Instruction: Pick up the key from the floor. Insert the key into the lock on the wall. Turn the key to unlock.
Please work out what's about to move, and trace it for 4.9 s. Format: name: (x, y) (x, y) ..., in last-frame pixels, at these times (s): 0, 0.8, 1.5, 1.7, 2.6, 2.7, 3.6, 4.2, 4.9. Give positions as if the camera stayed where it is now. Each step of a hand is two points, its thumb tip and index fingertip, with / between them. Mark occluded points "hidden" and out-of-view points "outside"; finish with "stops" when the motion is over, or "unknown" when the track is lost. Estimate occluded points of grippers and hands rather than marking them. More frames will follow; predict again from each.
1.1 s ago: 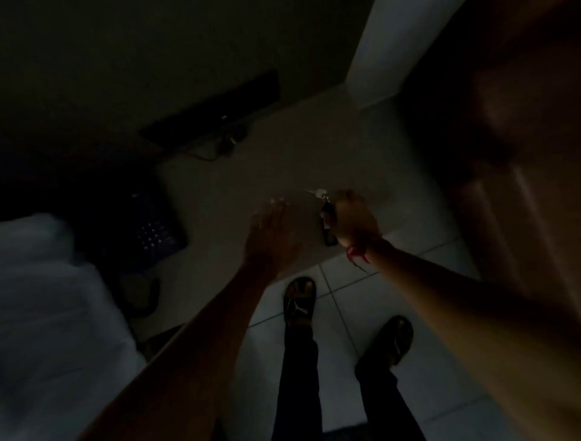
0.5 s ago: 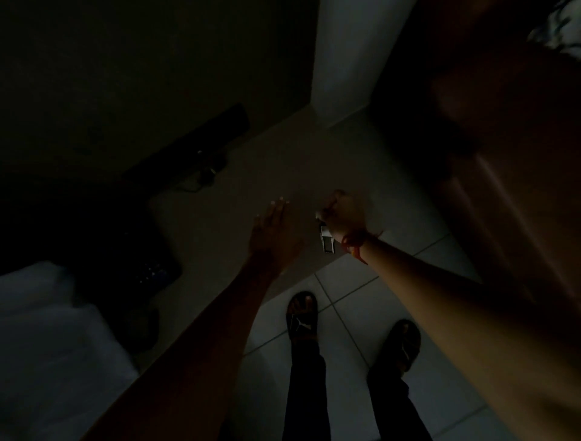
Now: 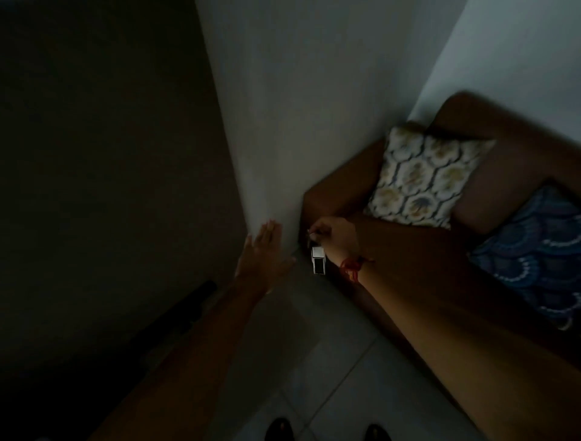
key with black rectangular fob: (318, 256) outside hidden hidden hidden hidden outside outside outside
left hand: (293, 251)/(277, 215) outside unknown

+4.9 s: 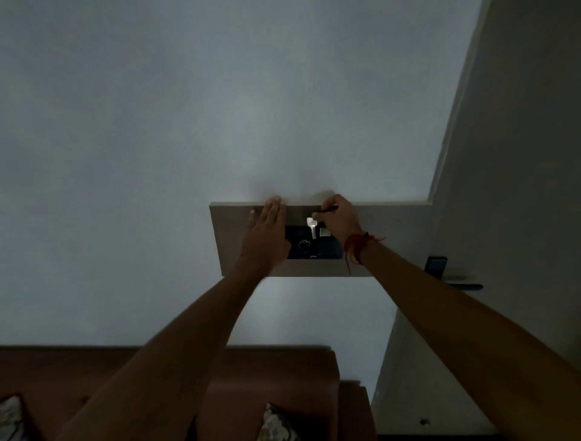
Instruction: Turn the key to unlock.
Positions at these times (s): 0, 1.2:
right hand: (313, 217)/(323, 210) (330, 221)/(327, 220)

